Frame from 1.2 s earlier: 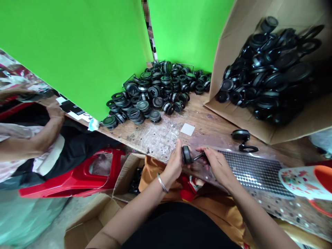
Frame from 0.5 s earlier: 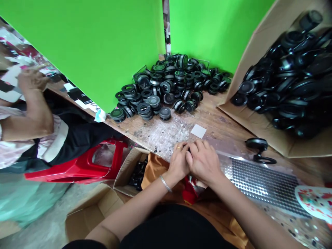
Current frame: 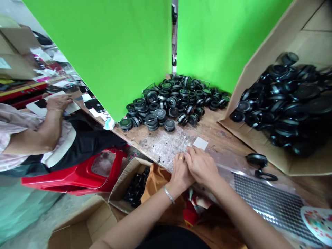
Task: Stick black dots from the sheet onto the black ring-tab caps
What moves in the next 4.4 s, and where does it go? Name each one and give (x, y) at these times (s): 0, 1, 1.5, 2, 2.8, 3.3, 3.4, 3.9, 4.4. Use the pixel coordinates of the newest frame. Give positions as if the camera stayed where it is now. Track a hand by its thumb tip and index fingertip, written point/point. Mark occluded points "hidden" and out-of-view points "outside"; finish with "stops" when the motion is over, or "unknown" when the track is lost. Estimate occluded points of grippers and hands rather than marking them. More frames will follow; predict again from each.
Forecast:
black ring-tab cap: (181, 162) (154, 159) hidden hidden hidden hidden hidden hidden hidden
black ring-tab cap: (258, 163) (258, 163) (258, 163) (262, 161) (207, 169) (201, 171) (199, 174) (208, 190) (206, 186)
left hand: (196, 167)/(193, 159) (162, 163)/(151, 152) unknown
right hand: (187, 154)/(187, 152) (211, 157)/(209, 147) (251, 176)/(256, 167) (261, 169)/(265, 168) (239, 194)/(236, 197) unknown

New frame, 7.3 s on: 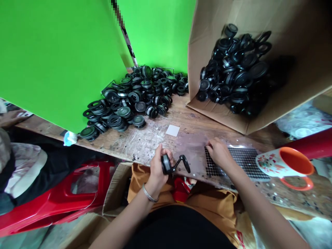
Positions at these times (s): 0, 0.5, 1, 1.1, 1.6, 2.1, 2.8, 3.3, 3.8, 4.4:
left hand: (163, 144)/(170, 158) (164, 145)/(168, 156) (164, 146)/(169, 155) (165, 147)/(170, 156) (164, 145)/(165, 152) (169, 147)/(172, 155) (169, 149)/(173, 157) (167, 146)/(168, 154) (165, 142)/(168, 153) (171, 161)/(174, 151)
right hand: (208, 145)/(206, 148) (208, 147)/(207, 149) (180, 167)/(178, 169) (180, 167)/(178, 169) (184, 174)/(176, 166) (209, 147)/(206, 150) (189, 156)/(188, 158) (186, 159)/(180, 155) (179, 149)/(174, 145) (160, 159)/(162, 147)

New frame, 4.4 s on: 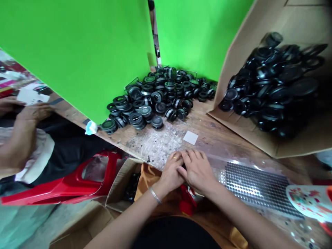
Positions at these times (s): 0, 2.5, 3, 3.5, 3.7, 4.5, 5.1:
black ring-tab cap: hidden hidden hidden (237, 132) (214, 153) (192, 165) (194, 168)
right hand: (177, 166)/(180, 153) (240, 131)/(239, 133) unknown

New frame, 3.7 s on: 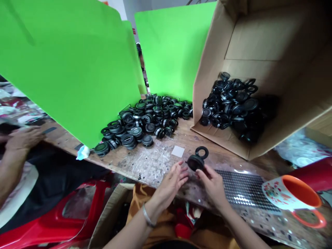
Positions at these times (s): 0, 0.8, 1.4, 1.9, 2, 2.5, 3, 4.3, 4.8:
black ring-tab cap: (196, 161) (180, 175) (181, 177) stops
left hand: (180, 166)/(186, 163) (173, 161)/(181, 173) (173, 163)/(182, 175) (174, 164)/(181, 176) (174, 164)/(181, 176) (174, 163)/(181, 175) (174, 162)/(182, 174) (174, 163)/(181, 175) (180, 162)/(186, 169)
right hand: (197, 170)/(196, 167) (216, 178)/(213, 181) (208, 179)/(207, 181) (187, 182)/(187, 185) (187, 182)/(187, 185) (191, 195)/(183, 183) (214, 172)/(212, 175) (191, 175)/(186, 172) (198, 173)/(194, 172)

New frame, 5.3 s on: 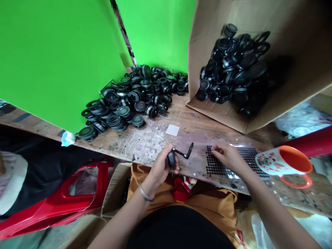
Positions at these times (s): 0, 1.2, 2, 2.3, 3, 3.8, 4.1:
black ring-tab cap: (172, 159) (178, 172) (175, 163) (175, 163) (179, 166) (175, 164) (175, 153)
left hand: (174, 147)/(176, 152) (178, 153)/(184, 169) (172, 146)/(180, 156) (170, 146)/(179, 156) (172, 154)/(178, 159) (167, 147)/(181, 154) (178, 164)/(173, 149)
right hand: (213, 150)/(213, 153) (186, 163)/(185, 167) (210, 157)/(209, 160) (210, 157)/(210, 160) (190, 163)/(188, 164) (196, 146)/(195, 159) (171, 137)/(176, 149)

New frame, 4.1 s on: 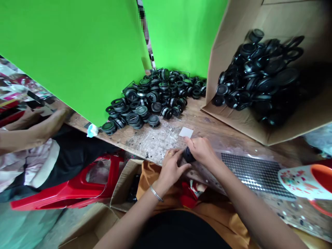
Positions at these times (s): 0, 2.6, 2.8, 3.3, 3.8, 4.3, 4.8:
black ring-tab cap: (218, 100) (218, 100) (218, 100) (222, 90) (218, 106) (196, 137) (181, 176)
left hand: (191, 166)/(186, 150) (117, 144)/(112, 143) (186, 123)/(185, 118) (227, 107)/(226, 95) (224, 108)/(218, 104) (201, 141)/(200, 131) (187, 191)/(186, 165)

